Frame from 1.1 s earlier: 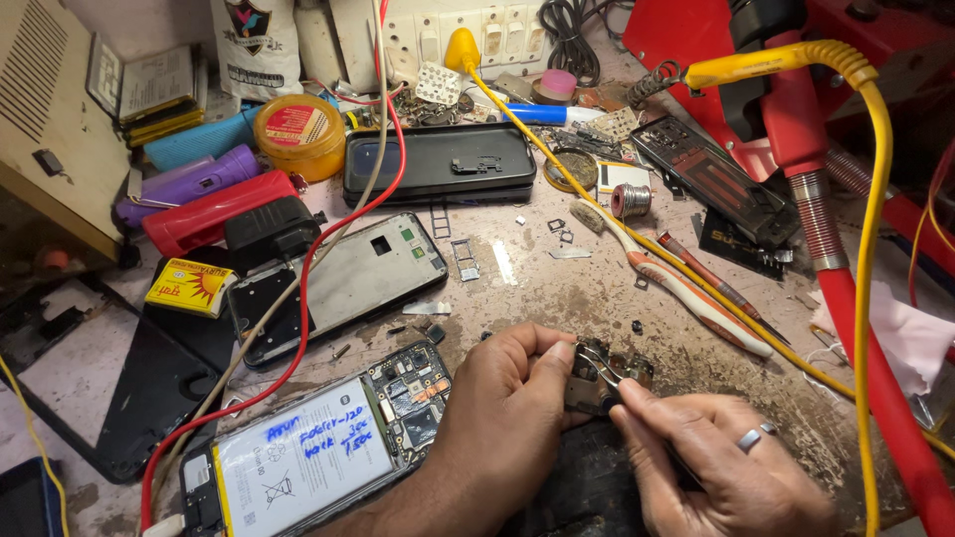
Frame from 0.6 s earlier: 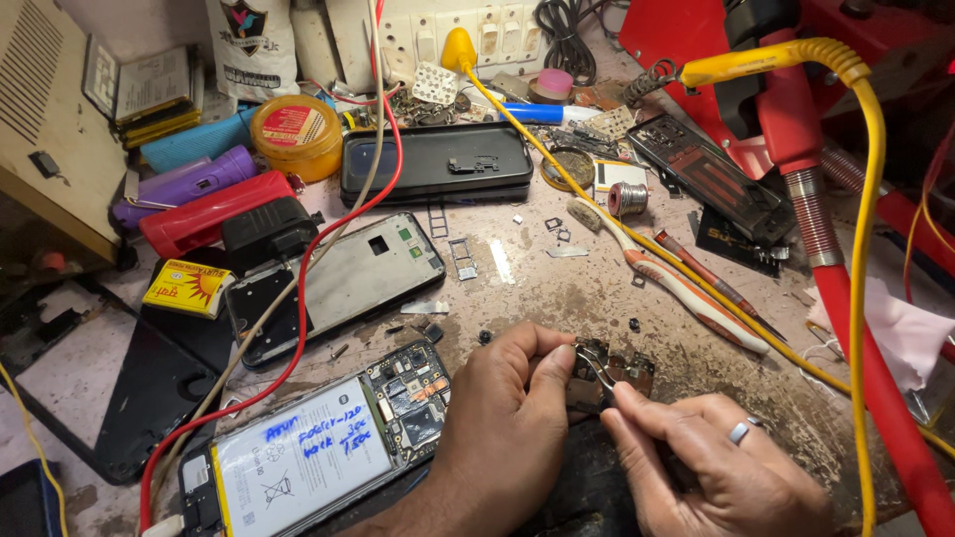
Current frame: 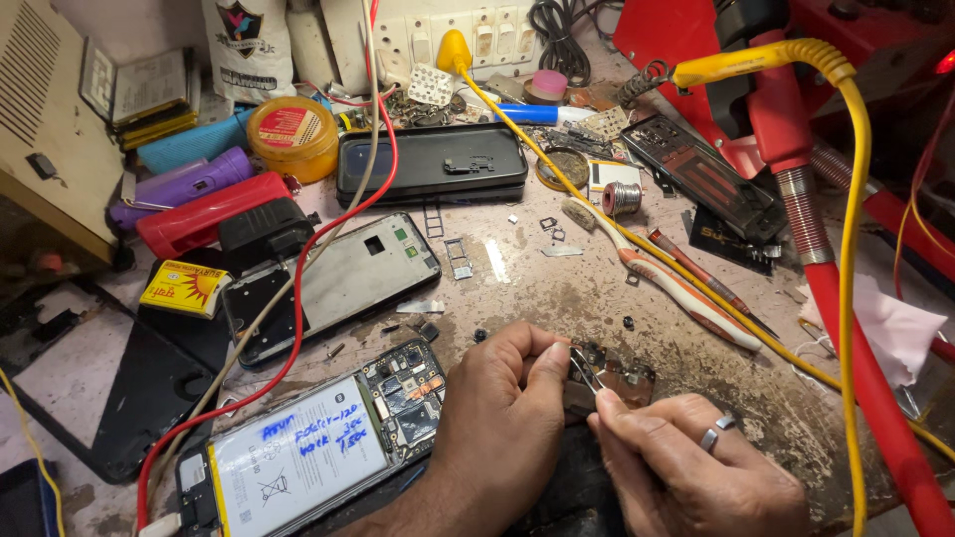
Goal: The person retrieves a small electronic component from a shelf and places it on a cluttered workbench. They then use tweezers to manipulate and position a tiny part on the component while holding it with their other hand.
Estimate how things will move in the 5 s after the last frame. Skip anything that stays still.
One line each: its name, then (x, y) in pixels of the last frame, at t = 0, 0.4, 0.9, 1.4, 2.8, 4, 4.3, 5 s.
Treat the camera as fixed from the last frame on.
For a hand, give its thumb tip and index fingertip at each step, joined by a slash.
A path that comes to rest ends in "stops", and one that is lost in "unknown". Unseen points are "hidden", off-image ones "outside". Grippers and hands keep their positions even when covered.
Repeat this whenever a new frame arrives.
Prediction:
small phone circuit board: (609, 379) (607, 377) (599, 369) (600, 366) (624, 367) (587, 390) stops
metal tweezers: (613, 406) (618, 401) (619, 389) (703, 392) (754, 410) hidden hidden hidden
pale pink cleaning cloth: (880, 328) (880, 328) (880, 328) (880, 328) (865, 302) (635, 402) (631, 403) (640, 404)
left hand: (559, 347)/(564, 367) (560, 349)/(565, 360) (558, 342)/(571, 364) (561, 338)/(569, 353) (580, 356)/(589, 350) (586, 363)/(592, 366) (586, 362)/(595, 367) (583, 371)/(593, 369)
right hand: (599, 422)/(608, 401) (613, 427)/(615, 402) (627, 423)/(620, 383) (687, 402)/(698, 364) (878, 317)/(891, 300) (619, 371)/(614, 353) (615, 375)/(610, 355) (612, 371)/(620, 358)

